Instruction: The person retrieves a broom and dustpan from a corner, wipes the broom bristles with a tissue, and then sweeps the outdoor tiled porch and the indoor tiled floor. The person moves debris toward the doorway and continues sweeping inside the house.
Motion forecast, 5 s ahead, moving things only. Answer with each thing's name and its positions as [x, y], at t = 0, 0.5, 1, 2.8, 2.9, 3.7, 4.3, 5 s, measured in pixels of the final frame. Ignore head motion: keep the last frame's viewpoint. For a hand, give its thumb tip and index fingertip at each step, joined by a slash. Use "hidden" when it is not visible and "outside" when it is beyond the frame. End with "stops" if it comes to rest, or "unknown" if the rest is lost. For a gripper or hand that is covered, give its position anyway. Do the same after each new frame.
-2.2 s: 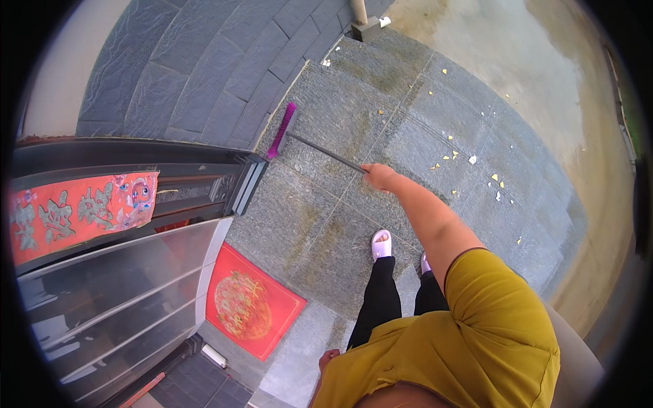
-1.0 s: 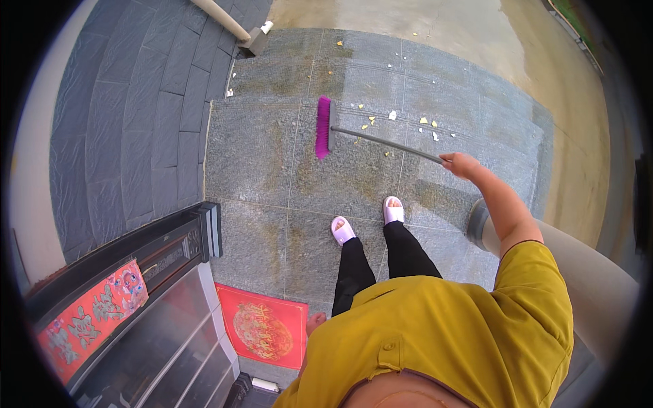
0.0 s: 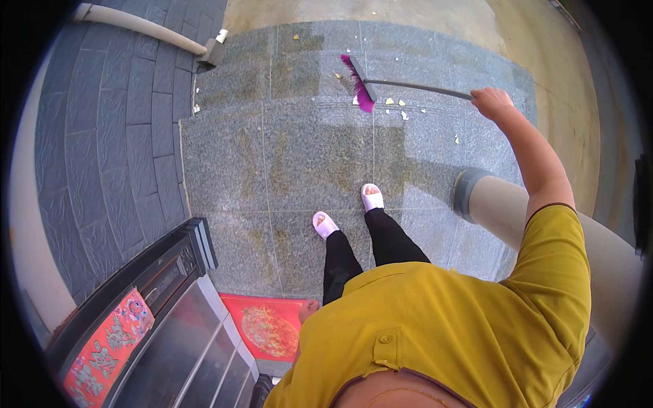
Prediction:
broom with magenta bristles: [416, 87] [417, 122] [475, 94] [437, 102] [439, 100] [438, 142] [369, 178] [453, 89]
left hand: [316, 303]/[315, 303] [318, 294]/[317, 293] [310, 294]/[309, 293] [313, 285]/[311, 284] [313, 285]/[311, 285] [324, 280]/[322, 280] [328, 285]/[327, 284] [326, 287]/[324, 285]
right hand: [475, 103]/[476, 102] [495, 164]/[492, 153] [512, 126]/[515, 125] [446, 152]/[446, 144] [447, 152]/[447, 142] [453, 204]/[456, 187] [433, 222]/[426, 203] [464, 152]/[467, 137]

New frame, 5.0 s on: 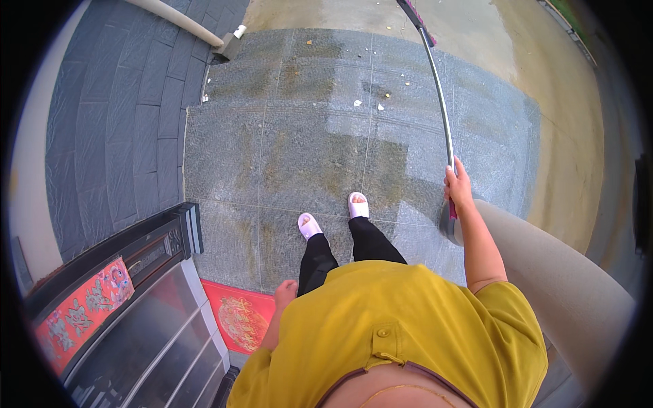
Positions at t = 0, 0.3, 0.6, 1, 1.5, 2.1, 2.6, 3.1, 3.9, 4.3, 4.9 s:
broom with magenta bristles: [443, 107] [453, 99] [422, 149] [435, 126] [396, 115] [370, 87] [426, 78] [448, 66] [450, 49] [441, 121] [434, 110]
left hand: [295, 283]/[294, 282] [290, 285]/[289, 283] [290, 283]/[289, 282] [291, 281]/[291, 281] [284, 286]/[284, 287] [281, 268]/[282, 270] [320, 275]/[319, 277] [323, 265]/[322, 267] [323, 260]/[321, 263] [326, 243]/[324, 246] [332, 247]/[329, 248]
right hand: [446, 170]/[453, 157] [458, 163]/[465, 149] [442, 202]/[444, 190] [445, 185]/[450, 171] [439, 167]/[439, 159] [420, 119]/[419, 114] [472, 89]/[469, 87] [493, 103]/[492, 96] [478, 100]/[480, 96] [475, 162]/[473, 154] [471, 157]/[468, 145]

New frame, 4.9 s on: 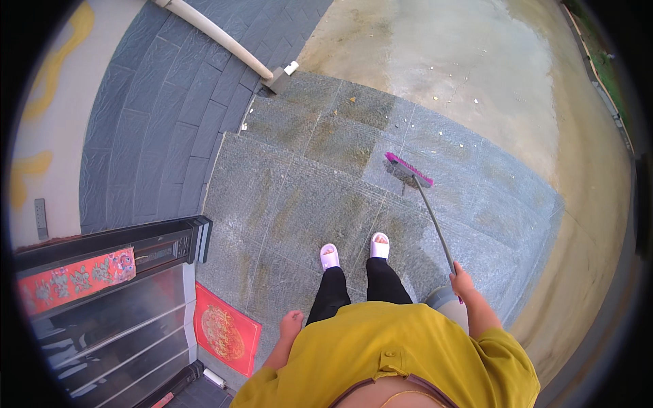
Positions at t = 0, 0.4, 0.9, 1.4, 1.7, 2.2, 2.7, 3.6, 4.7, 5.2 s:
broom with magenta bristles: [435, 221] [431, 215] [400, 244] [433, 206] [432, 228] [416, 239] [414, 258] [447, 256] [434, 262] [428, 254]
left hand: [301, 315]/[299, 313] [303, 313]/[302, 312] [296, 322]/[297, 322] [289, 324]/[289, 323] [284, 325]/[284, 325] [277, 327]/[277, 326] [285, 326]/[286, 324] [282, 314]/[283, 313] [301, 279]/[300, 276] [309, 270]/[309, 267]
right hand: [451, 276]/[455, 263] [463, 279]/[465, 262] [431, 290]/[429, 274] [437, 277]/[445, 259] [443, 288]/[449, 271] [427, 296]/[434, 279] [418, 306]/[426, 294] [435, 298]/[440, 291] [427, 300]/[423, 302] [420, 295]/[418, 299]

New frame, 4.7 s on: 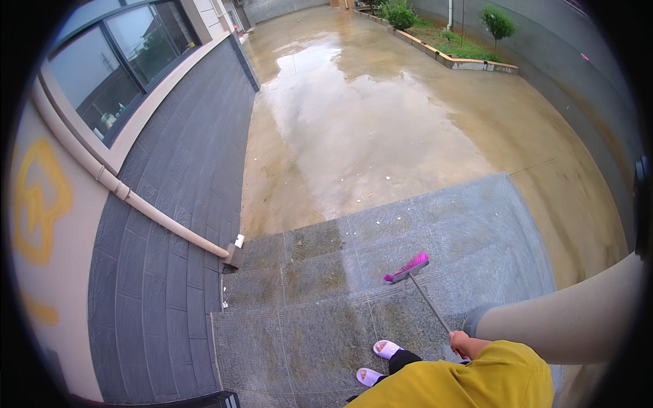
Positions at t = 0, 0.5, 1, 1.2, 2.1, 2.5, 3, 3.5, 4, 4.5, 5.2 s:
broom with magenta bristles: [430, 303] [421, 303] [394, 277] [353, 292] outside outside outside outside outside hidden hidden
left hand: [336, 389]/[335, 389] [338, 378]/[337, 377] outside outside outside outside outside outside outside unknown
right hand: [449, 330]/[448, 335] [441, 333]/[444, 337] [421, 304]/[421, 310] [393, 309]/[394, 313] [305, 406]/[311, 402] outside outside outside outside outside unknown

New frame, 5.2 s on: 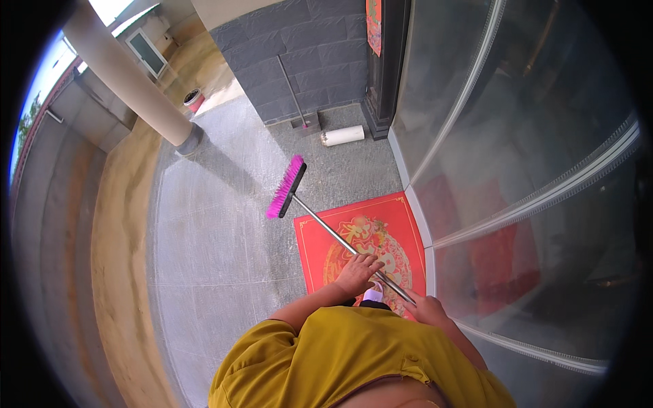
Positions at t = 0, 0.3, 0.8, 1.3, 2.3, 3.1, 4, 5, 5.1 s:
broom with magenta bristles: [337, 237] [318, 238] [299, 217] [338, 197] [449, 230] [553, 260] [579, 237] [568, 164] [572, 163]
clear plastic door curtain strip: [536, 265] [536, 265] [536, 265] [576, 298] outside outside outside hidden hidden
clear plastic door curtain strip: [520, 117] [520, 117] [520, 117] [520, 117] [520, 117] [511, 128] [450, 174] stops
left hand: [373, 282]/[381, 263] [379, 265]/[381, 260] [311, 210]/[313, 208] [349, 183]/[347, 187] [457, 244]/[456, 243] [573, 256]/[562, 266] [594, 222]/[587, 230] [576, 140]/[571, 146] [579, 140]/[575, 145]
right hand: [405, 304]/[407, 291] [403, 278]/[398, 265] [430, 221]/[431, 210] [482, 238]/[483, 225] [443, 334]/[443, 335] outside outside [476, 339]/[474, 342] [480, 336]/[478, 339]

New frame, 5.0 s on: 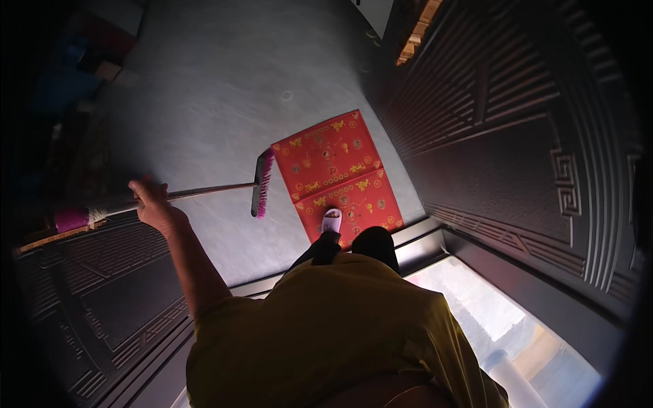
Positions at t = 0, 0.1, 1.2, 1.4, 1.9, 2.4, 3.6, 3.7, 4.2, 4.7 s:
broom with magenta bristles: [186, 194] [181, 180] [183, 83] [175, 90] [182, 135] [239, 105] [225, 72] [222, 75] [198, 109] [191, 151]
clear plastic door curtain strip: [269, 386] [269, 386] [269, 386] [269, 386] [269, 386] [269, 386] [269, 386] [269, 386] [269, 386] outside
left hand: [132, 180]/[149, 176] [128, 167]/[145, 166] [145, 80]/[156, 82] [140, 91]/[151, 93] [171, 120]/[174, 122] [217, 76]/[216, 82] [300, 242]/[305, 254] [304, 256]/[310, 270] [269, 362]/[274, 375] outside
right hand: [439, 288]/[440, 283] [436, 281]/[437, 276] [408, 132]/[410, 132] [391, 114]/[392, 113] [334, 62]/[331, 63] [249, 93]/[245, 98] [219, 79]/[223, 78] [218, 83]/[222, 82] [195, 119]/[200, 115] [183, 155]/[189, 153]

